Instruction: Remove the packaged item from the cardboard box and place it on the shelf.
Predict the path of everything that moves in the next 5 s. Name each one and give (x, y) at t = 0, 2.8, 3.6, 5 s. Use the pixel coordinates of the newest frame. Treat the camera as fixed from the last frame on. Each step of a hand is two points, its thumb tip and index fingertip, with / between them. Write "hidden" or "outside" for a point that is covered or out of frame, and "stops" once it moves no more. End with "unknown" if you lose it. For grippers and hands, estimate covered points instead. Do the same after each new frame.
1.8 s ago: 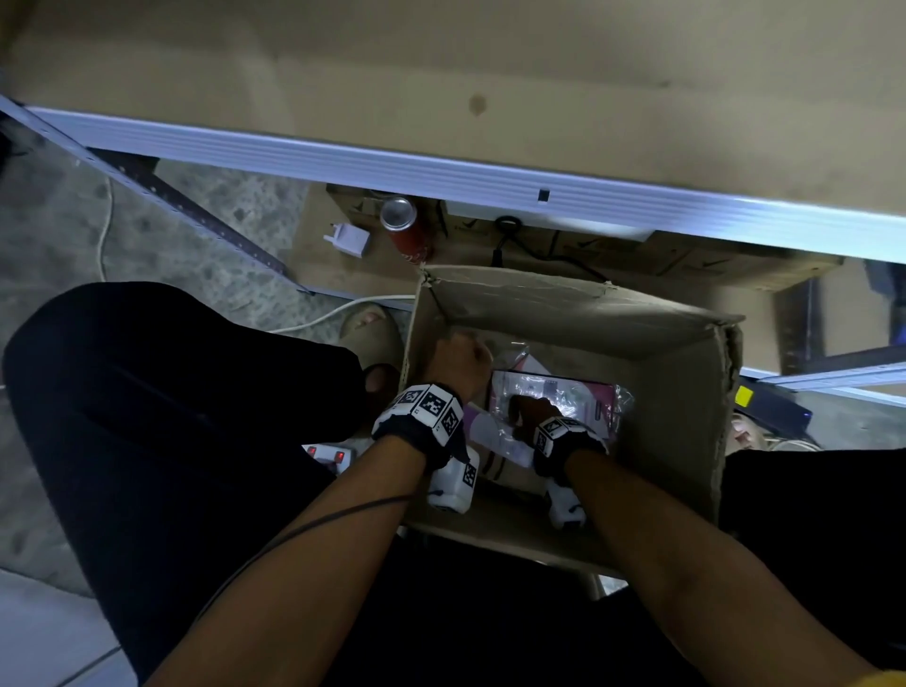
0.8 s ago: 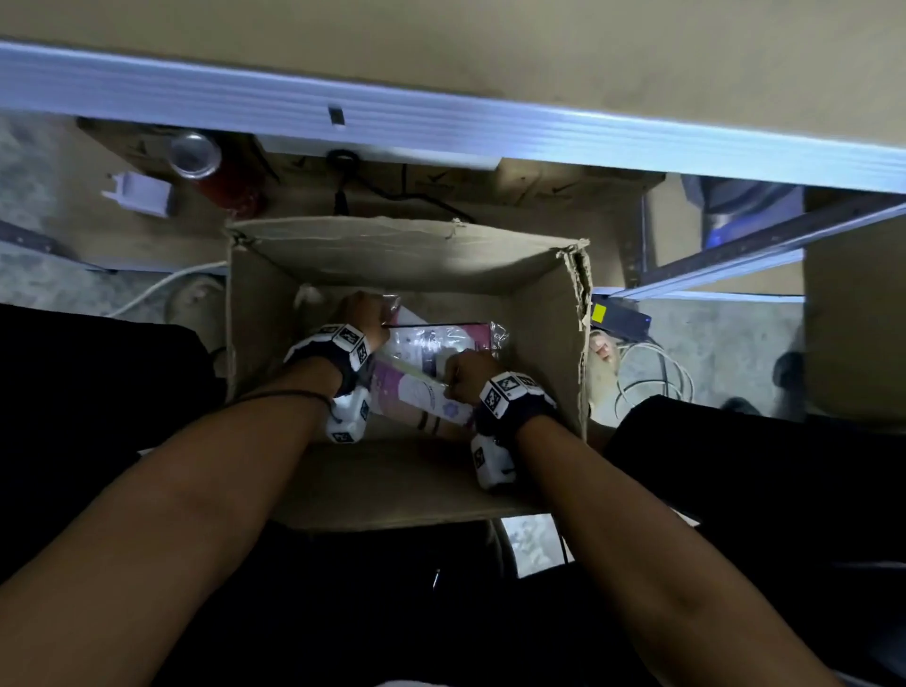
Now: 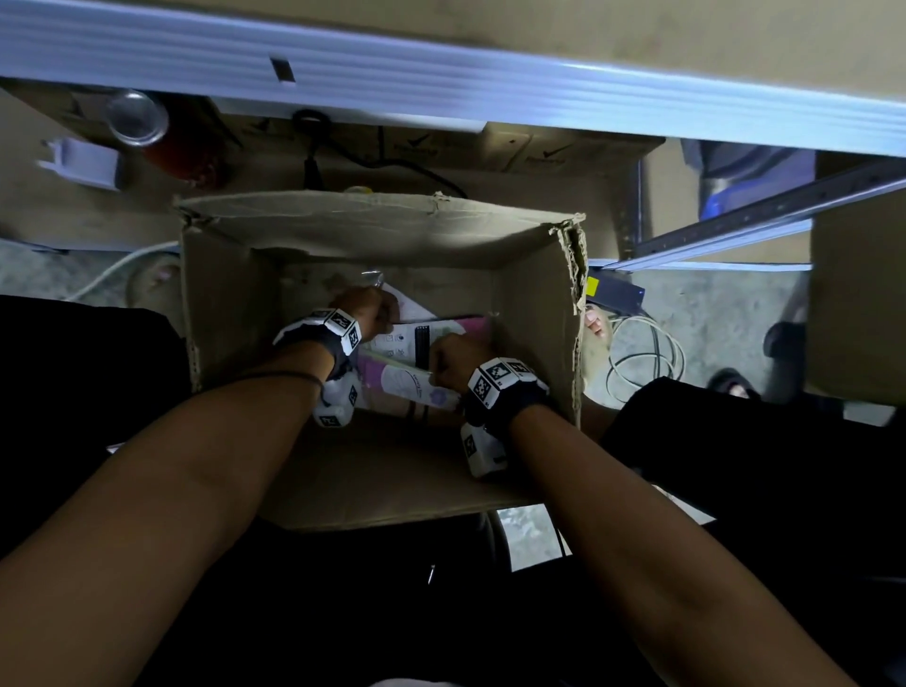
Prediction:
pink and white packets: (420, 337) (396, 367) (375, 303) hidden
left hand: (387, 327)/(391, 323) (382, 370)/(380, 356) (361, 330)/(357, 319) unknown
right hand: (433, 377)/(436, 372) (433, 387)/(430, 377) (470, 359)/(464, 358) unknown

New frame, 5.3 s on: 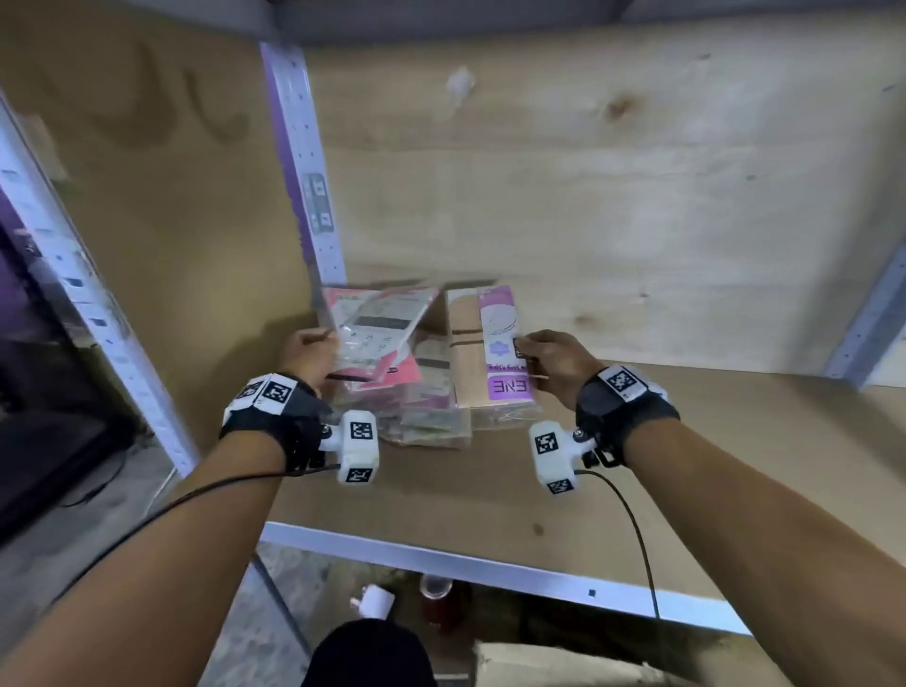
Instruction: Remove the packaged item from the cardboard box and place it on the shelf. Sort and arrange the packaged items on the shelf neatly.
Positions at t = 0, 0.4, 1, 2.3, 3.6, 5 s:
purple and beige ENE sock packet: (488, 353) (449, 372) (450, 380) (662, 481) (725, 420) (674, 483)
pink and white packets: (375, 334) (386, 360) (404, 361) (391, 360) stops
left hand: (342, 338)/(342, 337) (348, 364)/(349, 353) (376, 366)/(377, 361) (615, 410)/(585, 424) (675, 432)/(668, 427) (618, 378)/(588, 411)
right hand: (515, 342)/(517, 347) (471, 367)/(470, 376) (442, 383)/(466, 394) (710, 482)/(690, 451) (804, 412)/(798, 426) (705, 473)/(694, 466)

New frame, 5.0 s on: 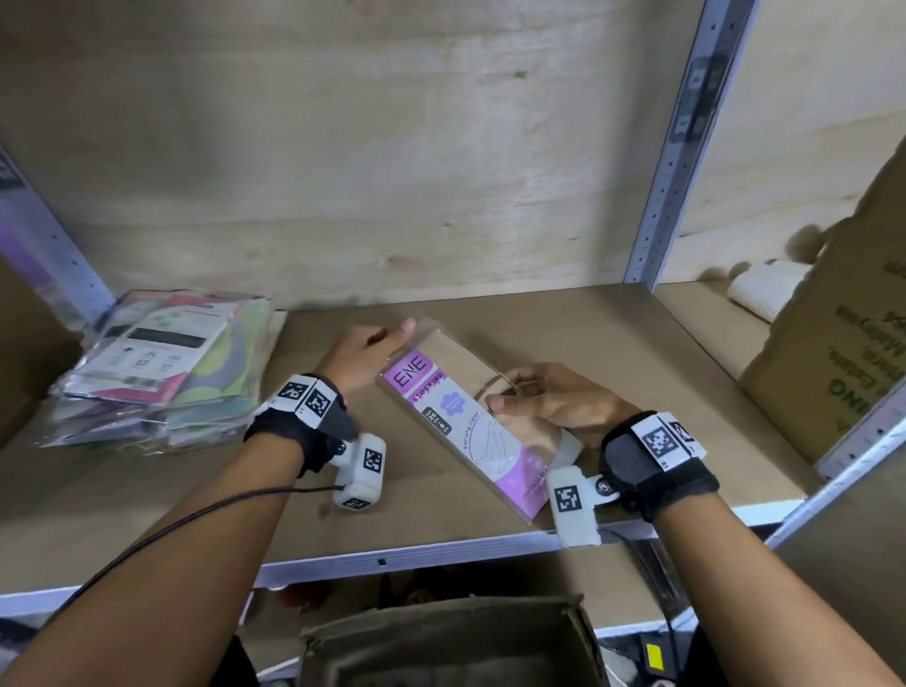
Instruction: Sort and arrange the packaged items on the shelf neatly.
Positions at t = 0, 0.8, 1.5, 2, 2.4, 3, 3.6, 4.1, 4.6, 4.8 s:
purple and beige ENE sock packet: (473, 421) (477, 422) (507, 380) (530, 379) (553, 364) (596, 345) (599, 342) (611, 340) stops
pink and white packets: (153, 347) (153, 347) (153, 347) (153, 347) (153, 347) (153, 347) (153, 347) (153, 347) (178, 337) (176, 340)
left hand: (410, 322)/(394, 361) (419, 310)/(402, 352) (388, 311)/(417, 352) (509, 375)/(495, 375) (531, 362)/(533, 363) (584, 341)/(588, 341) (482, 314)/(489, 318) (219, 309)/(232, 313) (121, 340)/(133, 346) (122, 342)/(130, 348)
right hand: (492, 406)/(489, 400) (513, 413)/(506, 406) (550, 389)/(540, 370) (588, 374)/(581, 366) (604, 366)/(599, 361) (640, 348)/(634, 340) (636, 340)/(623, 333) (382, 351)/(377, 353) (207, 369)/(246, 359) (230, 381)/(261, 373)

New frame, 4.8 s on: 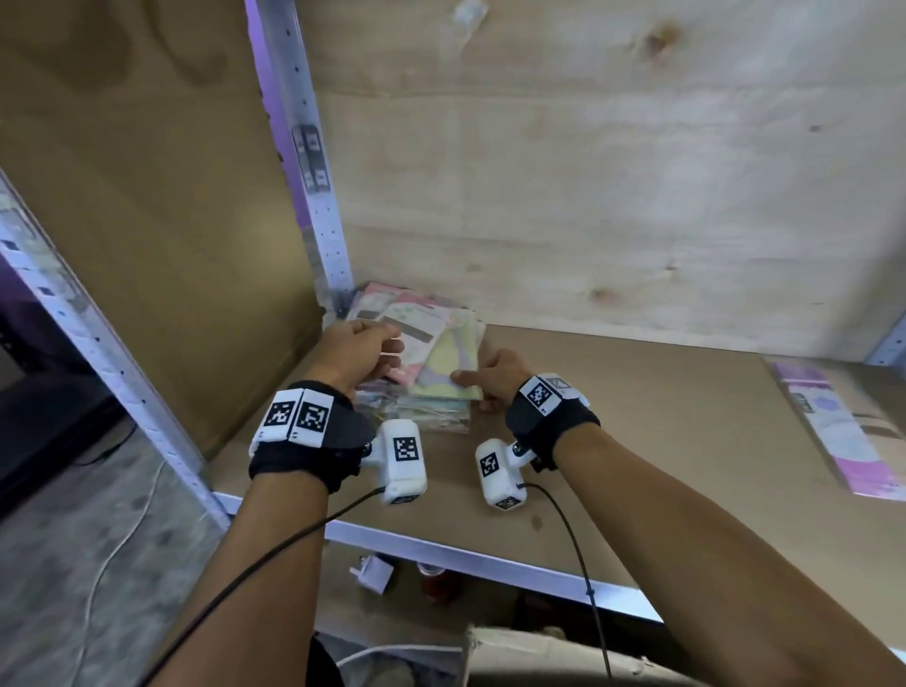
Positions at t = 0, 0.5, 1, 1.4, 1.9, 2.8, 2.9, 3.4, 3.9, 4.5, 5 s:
green ENE sock packet: (450, 356) (552, 396) (644, 417) (671, 430) (722, 426) (727, 425) (720, 433) (724, 430) (738, 410) (739, 397) (739, 397)
purple and beige ENE sock packets: hidden (480, 358) (480, 358) (480, 358) (480, 358) (480, 358) (480, 358) (480, 358) (480, 358) (480, 358) (460, 361)
left hand: (393, 329)/(396, 334) (499, 375)/(503, 380) (606, 362)/(591, 357) (641, 342)/(617, 358) (654, 342)/(651, 369) (708, 455)/(684, 449) (704, 456)/(673, 451) (722, 454)/(687, 447) (748, 436)/(711, 429) (731, 423)/(700, 413) (517, 329)/(513, 329)
right hand: (449, 378)/(477, 377) (584, 406)/(581, 403) (712, 434)/(689, 428) (752, 452)/(742, 448) (796, 450)/(779, 442) (758, 467)/(772, 462) (758, 470)/(767, 462) (761, 448)/(764, 432) (777, 436)/(764, 417) (782, 422)/(776, 407) (612, 401)/(603, 393)

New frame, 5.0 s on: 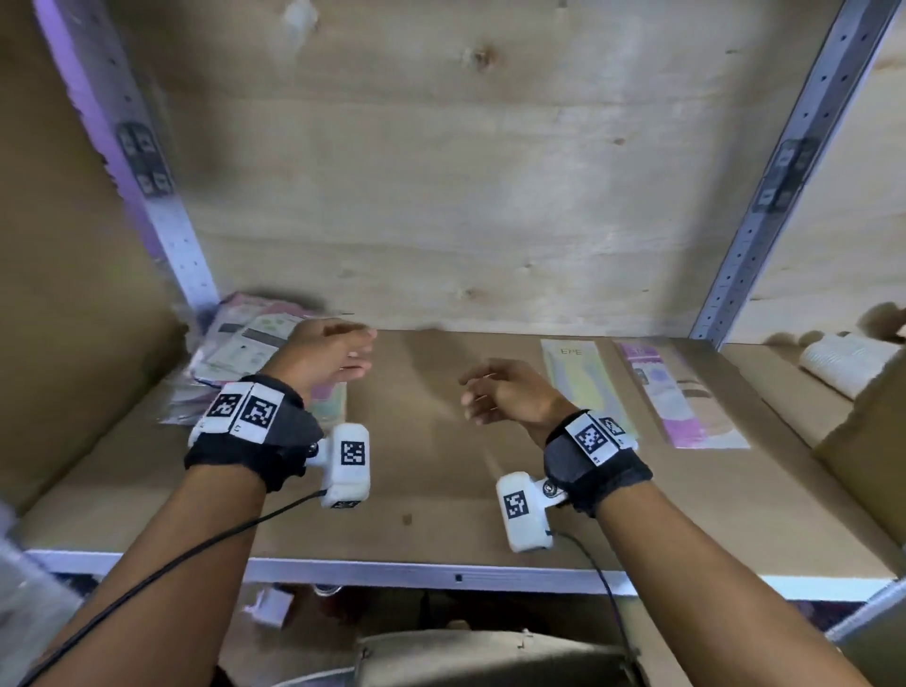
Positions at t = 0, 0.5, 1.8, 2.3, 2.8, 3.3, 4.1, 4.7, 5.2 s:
pink and white packets: (248, 341) (275, 347) (261, 347) stops
purple and beige ENE sock packets: (322, 369) (314, 372) (522, 379) (539, 405) (534, 431) (544, 461) (578, 407) (634, 365) (684, 390)
left hand: (377, 331)/(375, 332) (235, 351)/(235, 353) (502, 371)/(489, 380) (511, 360)/(500, 360) (469, 330)/(477, 348) (473, 347)/(453, 384) (493, 349)/(500, 390) (638, 416)/(624, 397) (695, 431)/(658, 403)
right hand: (475, 392)/(469, 385) (302, 382)/(333, 381) (569, 375)/(566, 376) (558, 394)/(544, 392) (567, 423)/(556, 423) (580, 448)/(562, 445) (604, 402)/(592, 406) (671, 402)/(668, 371) (727, 418)/(724, 393)

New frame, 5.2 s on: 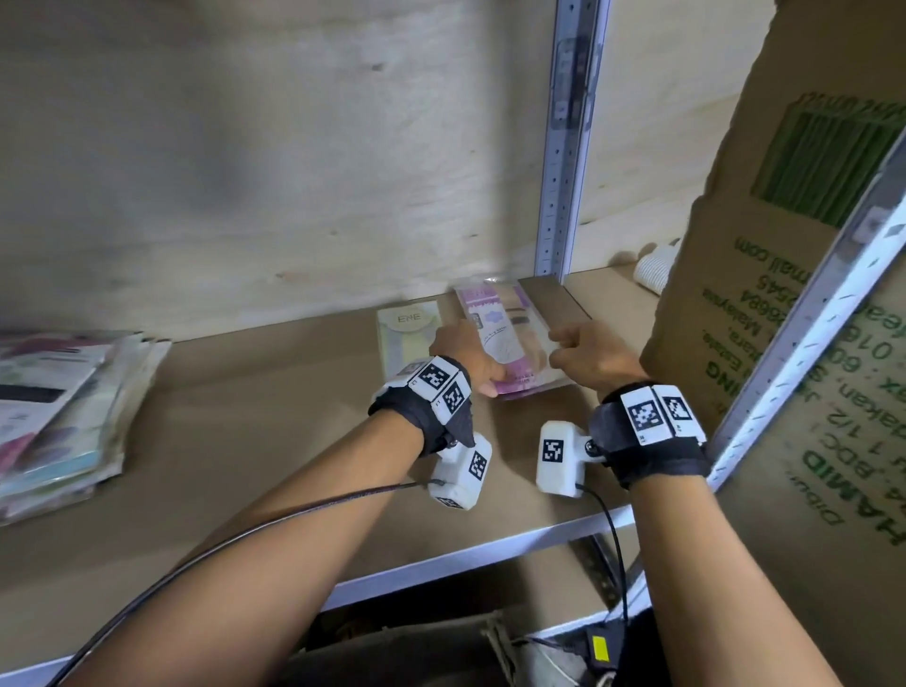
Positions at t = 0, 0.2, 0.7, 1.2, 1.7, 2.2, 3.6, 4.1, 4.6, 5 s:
pink and white packets: (34, 397) (34, 397) (34, 397) (34, 397) (34, 397) (14, 399) outside stops
green ENE sock packet: hidden hidden hidden hidden hidden (110, 409) (313, 391) (329, 412) (365, 347) (395, 333)
left hand: (519, 379)/(490, 356) (517, 381)/(492, 356) (516, 378)/(488, 357) (333, 346)/(321, 359) outside outside (246, 347)/(268, 351) (257, 336)/(264, 347) (341, 365)/(347, 371) (381, 374)/(366, 364)
right hand: (552, 357)/(553, 330) (551, 358)/(555, 335) (553, 360)/(556, 337) (466, 366)/(461, 359) (131, 416)/(135, 419) (92, 438)/(151, 408) (345, 388)/(342, 363) (366, 407)/(351, 381) (388, 362)/(402, 346) (422, 372)/(431, 343)

